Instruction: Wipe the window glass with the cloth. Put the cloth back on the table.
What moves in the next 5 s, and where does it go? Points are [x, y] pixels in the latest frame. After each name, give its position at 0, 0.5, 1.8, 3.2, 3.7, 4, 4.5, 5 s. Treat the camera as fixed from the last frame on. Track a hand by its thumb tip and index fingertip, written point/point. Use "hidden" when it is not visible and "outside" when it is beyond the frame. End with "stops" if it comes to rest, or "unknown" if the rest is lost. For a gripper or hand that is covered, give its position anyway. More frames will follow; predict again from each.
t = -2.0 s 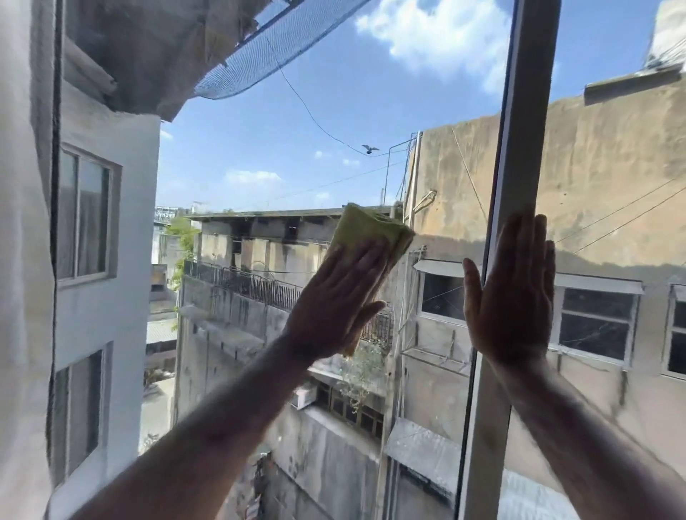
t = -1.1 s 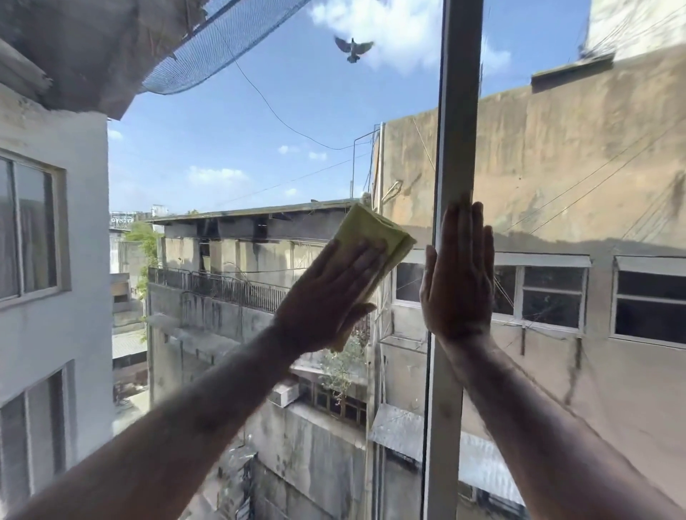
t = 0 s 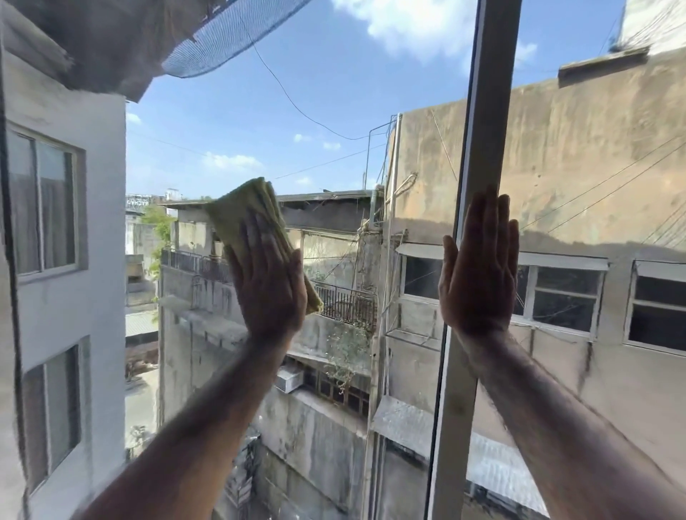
folded green cloth: [262, 238] [289, 289] [300, 286] [338, 256] [350, 238] [317, 292] outside outside
left hand: [297, 252]/[264, 216] [304, 321]/[295, 276] [311, 316]/[300, 274] [303, 207]/[324, 187] [303, 207]/[303, 195] [265, 279]/[258, 277] outside outside
right hand: [459, 234]/[492, 194] [462, 237]/[494, 194] [465, 238]/[492, 198] [460, 236]/[492, 195] [359, 280]/[405, 205] [358, 304]/[366, 288] outside outside

